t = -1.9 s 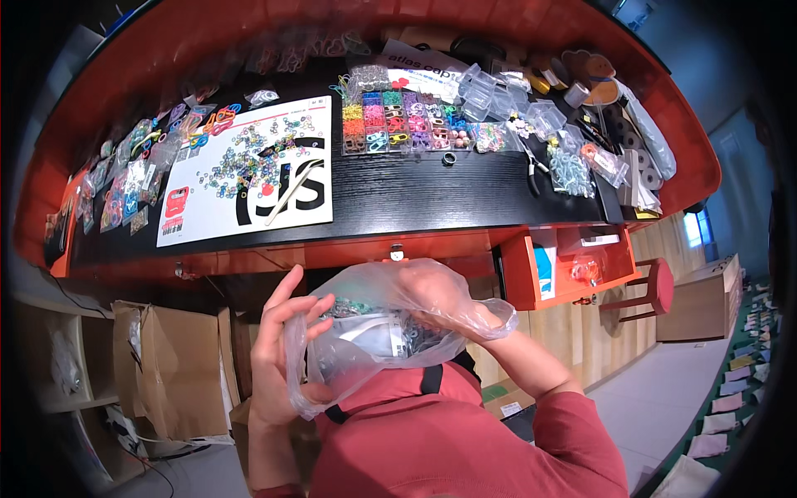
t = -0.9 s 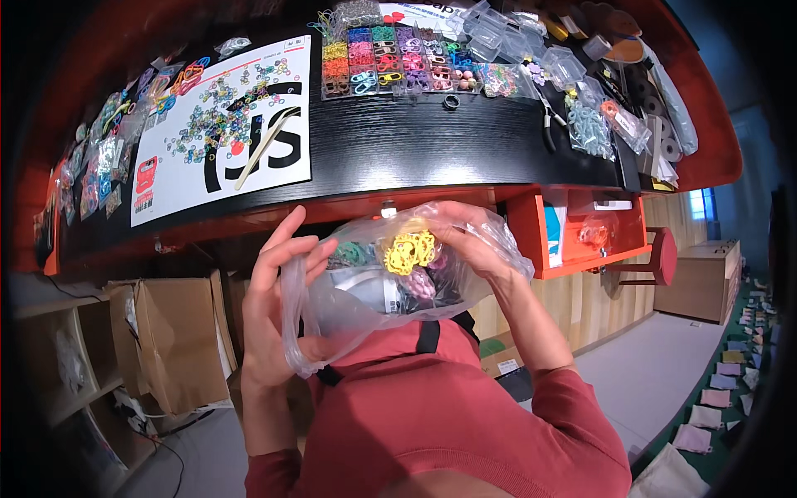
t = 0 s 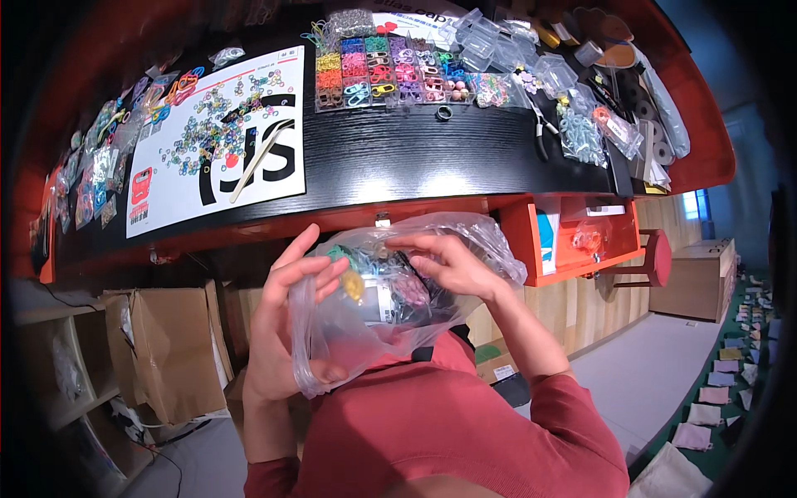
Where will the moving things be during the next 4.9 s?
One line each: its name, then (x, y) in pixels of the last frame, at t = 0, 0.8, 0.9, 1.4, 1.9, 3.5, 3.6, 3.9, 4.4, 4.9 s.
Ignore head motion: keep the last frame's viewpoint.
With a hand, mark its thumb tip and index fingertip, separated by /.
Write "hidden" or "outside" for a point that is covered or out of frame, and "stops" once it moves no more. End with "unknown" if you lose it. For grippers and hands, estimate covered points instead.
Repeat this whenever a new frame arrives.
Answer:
translucent plastic carrier bag: (380, 294) (390, 291) (389, 293) (371, 310) (356, 316) (335, 324) (333, 316) (339, 299) (352, 296) (363, 294)
packet of yellow plastic charms: (352, 285) (338, 294) (336, 295) (326, 301) (313, 303) (307, 342) (305, 335) (308, 327) (314, 312) (320, 298)
packet of lilac plastic charms: (434, 258) (442, 254) (446, 238) (420, 258) hidden (375, 286) (370, 286) (374, 278) (382, 262) (388, 260)
packet of pink plastic charms: (410, 290) (406, 288) (408, 288) (402, 286) (429, 267) (335, 346) (331, 340) (330, 334) (343, 333) (354, 312)
packet of white outline charms: hidden hidden hidden hidden hidden hidden hidden hidden (332, 292) (428, 192)
packets of blue and green charms: (345, 258) (362, 266) (364, 267) (352, 275) (330, 282) hidden hidden hidden (340, 264) (352, 259)
left hand: (352, 389)/(317, 251) (352, 393)/(314, 249) (354, 397)/(313, 251) (336, 423)/(274, 259) (349, 427)/(278, 266) (347, 430)/(284, 284) (345, 429)/(285, 283) (342, 419)/(291, 281) (334, 407)/(283, 272) (332, 390)/(286, 257)
right hand: (411, 262)/(394, 244) (456, 233)/(462, 224) (462, 226)/(468, 218) (408, 293)/(414, 271) (428, 275)/(431, 251) (349, 302)/(351, 271) (340, 297)/(346, 270) (326, 284)/(328, 262) (337, 305)/(336, 284) (434, 197)/(445, 159)

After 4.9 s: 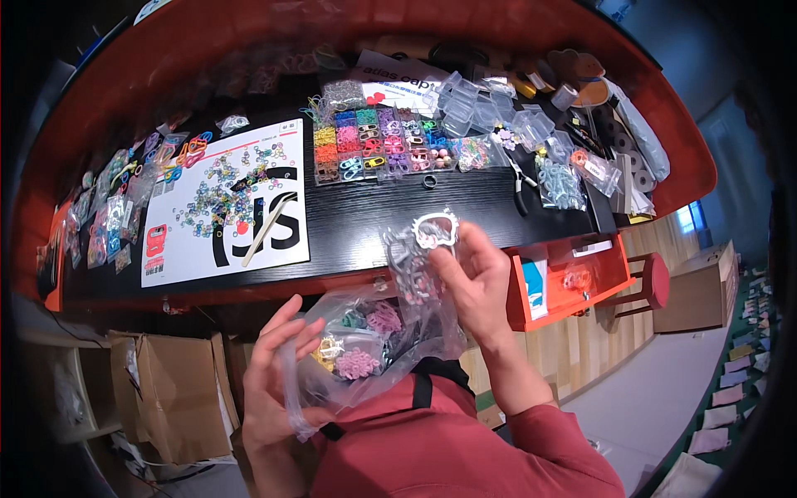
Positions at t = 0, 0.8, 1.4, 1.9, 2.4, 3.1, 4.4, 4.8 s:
translucent plastic carrier bag: (364, 349) (364, 341) (358, 352) (358, 359) (362, 359) (368, 358) (335, 374) (323, 380)
packet of lilac plastic charms: (384, 319) (382, 301) (397, 333) (414, 345) (385, 363) hidden (367, 375) (356, 381)
packet of pink plastic charms: (356, 364) (352, 354) (348, 358) (346, 365) (344, 369) (354, 371) (331, 376) (320, 384)
packet of white outline charms: (418, 255) (389, 214) stops
packet of black plastic charms: hidden hidden hidden (373, 343) (394, 329) (390, 316) hidden hidden
packets of blue and green charms: (352, 319) hidden hidden (337, 334) (337, 335) (337, 335) hidden hidden
left hand: (338, 430)/(295, 317) (347, 436)/(305, 316) (341, 442)/(290, 318) (364, 428)/(314, 312) (364, 426)/(320, 317) (347, 411)/(302, 304) (348, 463)/(276, 337) (341, 468)/(262, 341)
right hand: (422, 261)/(431, 225) (363, 340)/(353, 327) (391, 339)/(384, 321) (405, 327)/(417, 294) (405, 314)/(398, 298) (416, 304)/(416, 332) (372, 317)/(367, 307) (365, 330)/(356, 319)

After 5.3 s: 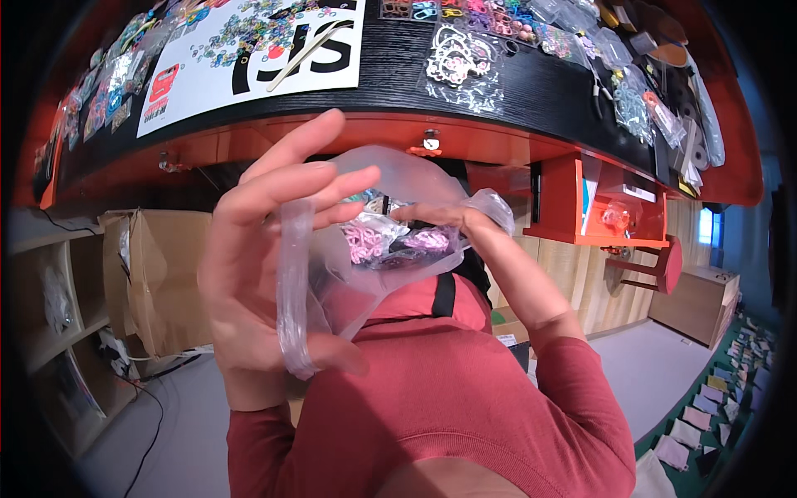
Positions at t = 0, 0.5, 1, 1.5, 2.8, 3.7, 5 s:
translucent plastic carrier bag: (380, 237) (461, 241) (431, 236) (428, 228) (403, 197) (438, 181) (439, 182)
packet of lilac plastic charms: (427, 240) (487, 243) (462, 249) (463, 248) hidden (454, 225) (455, 220)
packet of pink plastic charms: (364, 243) (442, 245) (401, 251) (398, 249) hidden (400, 201) (404, 198)
packet of cream flower charms: hidden (454, 221) (423, 214) (397, 208) (410, 211) (536, 65) (541, 65)
packet of pale blue and cream charms: hidden hidden hidden hidden (463, 221) (568, 110) (592, 101)
left hand: (371, 422)/(316, 154) (443, 417)/(469, 185) (410, 341)/(371, 142) (388, 329)/(364, 141) (392, 236)/(369, 98) (356, 146)/(344, 98) (343, 141)/(339, 103)
right hand: (393, 199)/(378, 185) (438, 188)/(416, 166) (412, 222)/(395, 166) (416, 223)/(401, 169) (475, 225)/(445, 194) (575, 127)/(571, 99) (600, 108)/(606, 103)

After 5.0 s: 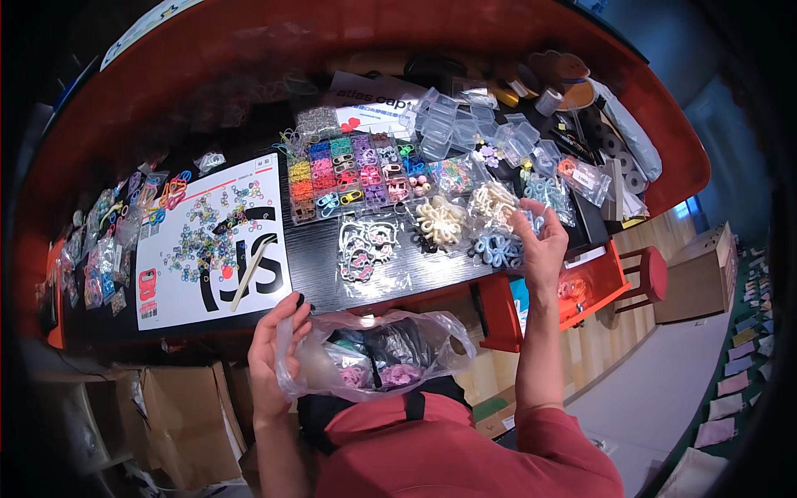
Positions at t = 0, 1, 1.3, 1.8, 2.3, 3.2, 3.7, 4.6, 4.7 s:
translucent plastic carrier bag: (376, 356) (375, 359) (369, 368) (353, 381) (345, 379) (346, 380) (369, 363) stops
packet of black plastic charms: (403, 345) (399, 342) (393, 347) hidden hidden hidden (380, 342) stops
packets of blue and green charms: hidden hidden hidden (339, 371) (347, 334) (383, 337) (320, 286) (304, 230) (303, 230)
left hand: (294, 355)/(289, 301) (289, 402)/(285, 317) (284, 419)/(275, 326) (294, 460)/(276, 347) (285, 455)/(276, 348) (270, 397)/(263, 351) (315, 299)/(274, 246) (308, 251)/(280, 216) (309, 251)/(280, 214)
right hand: (515, 214)/(521, 203) (526, 235)/(537, 211) (531, 255)/(539, 237) (361, 360)/(363, 339) (357, 346)/(357, 321) (411, 333)/(399, 297) (353, 305)/(352, 263) (411, 152)/(412, 152) (412, 153)/(413, 152)

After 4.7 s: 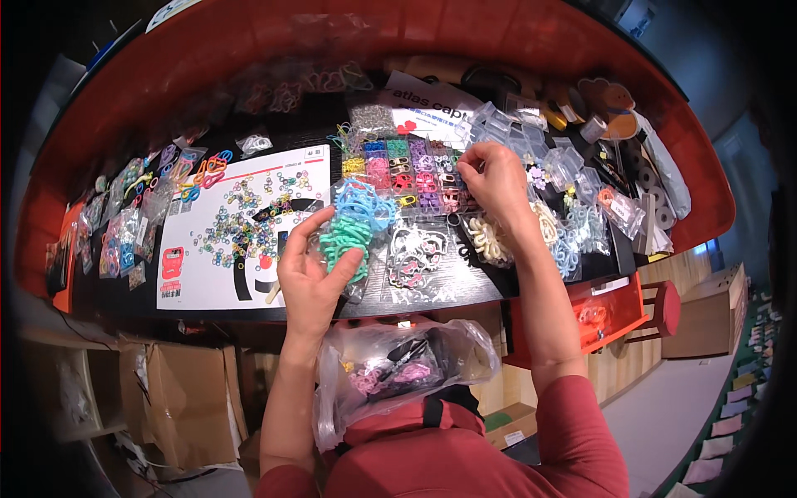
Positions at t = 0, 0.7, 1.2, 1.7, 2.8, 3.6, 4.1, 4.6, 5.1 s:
small blue clasp: hidden hidden (567, 154) (574, 260) (487, 160) hidden hidden hidden hidden
left hand: (359, 252)/(331, 210) (340, 250)/(317, 212) (336, 245)/(317, 209) (335, 246)/(317, 208) (351, 249)/(328, 208) (347, 247)/(324, 210) (348, 250)/(325, 211) (345, 246)/(325, 209) (337, 246)/(320, 203)
right hand: (466, 166)/(466, 164) (473, 142)/(478, 144) (576, 146)/(560, 134) (581, 260)/(578, 250) (494, 163)/(491, 159) outside/(411, 490) outside outside outside

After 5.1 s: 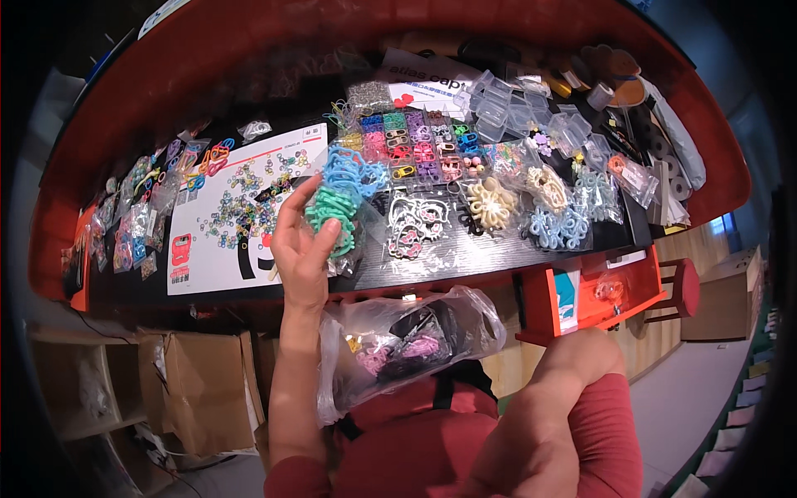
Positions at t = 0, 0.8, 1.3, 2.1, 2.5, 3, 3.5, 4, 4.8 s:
packet of lilac plastic charms: (422, 347) (422, 347) (422, 347) (422, 347) (422, 347) (422, 335) (443, 264) (445, 219) (450, 202)
packet of white outline charms: (418, 228) (416, 234) (399, 224) stops
packets of blue and green charms: (344, 197) (328, 196) (312, 195) (329, 182) (328, 200) (330, 193) (332, 196) (336, 198) (347, 206)
left hand: (333, 220)/(317, 180) (319, 220)/(303, 180) (299, 218)/(284, 186) (322, 208)/(304, 171) (318, 212)/(301, 175) (324, 213)/(305, 175) (323, 219)/(305, 179) (326, 223)/(308, 182) (339, 249)/(314, 177)
right hand: outside (395, 284)/(404, 230) (452, 237)/(441, 216) (452, 157)/(434, 144) (438, 311)/(427, 299) (434, 342)/(435, 328) (465, 255)/(463, 233) (456, 206)/(466, 191) (463, 206)/(486, 171)

